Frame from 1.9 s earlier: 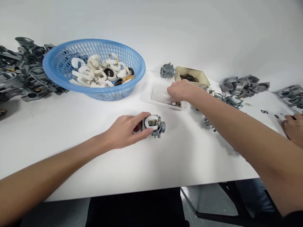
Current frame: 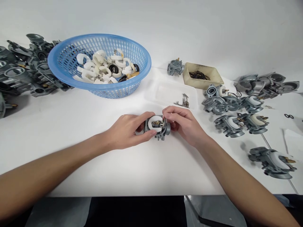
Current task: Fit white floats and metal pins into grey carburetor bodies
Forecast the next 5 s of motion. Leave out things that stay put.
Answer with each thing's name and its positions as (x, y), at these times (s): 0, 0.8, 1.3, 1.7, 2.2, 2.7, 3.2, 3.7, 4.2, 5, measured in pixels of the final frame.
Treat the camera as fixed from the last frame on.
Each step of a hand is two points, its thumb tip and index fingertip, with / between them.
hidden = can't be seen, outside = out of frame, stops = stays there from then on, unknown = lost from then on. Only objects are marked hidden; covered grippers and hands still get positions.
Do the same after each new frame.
white plastic float: (155, 124) (156, 123) (155, 123) (155, 123) (156, 123) (156, 123) (157, 123) (157, 123) (157, 123) (162, 123)
right hand: (165, 115)/(166, 120) (169, 119)/(163, 118) (165, 128)/(163, 117) (164, 128)/(162, 118) (165, 127)/(162, 117) (165, 128)/(162, 116) (165, 127)/(162, 116) (166, 127)/(163, 118) (167, 128)/(165, 121) (159, 137)/(161, 114)

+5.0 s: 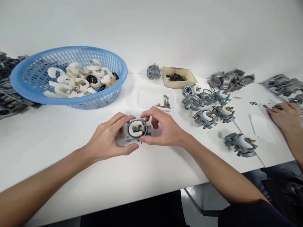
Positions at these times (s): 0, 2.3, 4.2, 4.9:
grey carburetor body: (138, 131) (240, 126) stops
white plastic float: (136, 129) (243, 123) stops
left hand: (136, 140)/(136, 119) (129, 126)/(134, 123) unknown

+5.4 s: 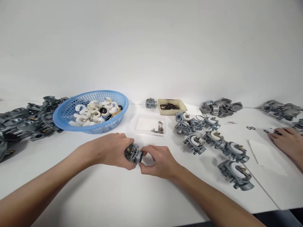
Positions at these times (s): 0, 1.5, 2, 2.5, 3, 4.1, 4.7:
grey carburetor body: (134, 154) (130, 158) (129, 159) (129, 156) (132, 156) (129, 155) (128, 156)
white plastic float: hidden hidden (97, 105) (125, 137) (131, 148) (132, 153) (130, 153)
left hand: (131, 165)/(125, 154) (132, 172)/(128, 157) (131, 170)/(129, 156) (130, 168)/(130, 154) (131, 167)/(132, 152) (131, 165)/(132, 142) (132, 161)/(132, 147)
right hand: (143, 162)/(141, 154) (105, 109)/(107, 105) (94, 103)/(101, 106) (124, 140)/(127, 122) (136, 153)/(126, 143) (152, 129)/(154, 124) (162, 131)/(163, 128)

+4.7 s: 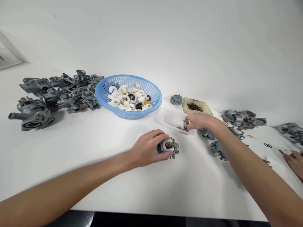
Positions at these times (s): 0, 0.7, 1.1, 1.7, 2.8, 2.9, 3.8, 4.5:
small metal pin: hidden hidden hidden hidden (181, 127) (183, 132) (175, 139) (176, 140)
right hand: (189, 129)/(187, 127) (186, 127)/(186, 126) (184, 127)/(184, 127) (187, 125)/(185, 122) (185, 128)/(187, 128) (183, 134)/(184, 135) (175, 136)/(175, 136) (178, 138)/(175, 136)

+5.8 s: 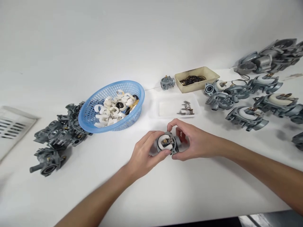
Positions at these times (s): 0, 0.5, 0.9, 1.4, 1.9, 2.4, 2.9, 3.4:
small metal pin: (172, 141) (172, 141) (171, 141) (171, 141) (169, 136) (170, 139) (171, 142) (171, 142)
left hand: (169, 150)/(165, 136) (168, 149)/(164, 135) (170, 152)/(165, 134) (168, 152)/(166, 135) (163, 145)/(161, 130) (166, 149)/(164, 133) (169, 153)/(165, 135) (169, 152)/(166, 136)
right hand: (174, 157)/(169, 134) (175, 157)/(171, 139) (175, 156)/(171, 139) (176, 157)/(171, 137) (169, 152)/(169, 135) (173, 154)/(169, 136) (175, 149)/(172, 140) (174, 148)/(172, 139)

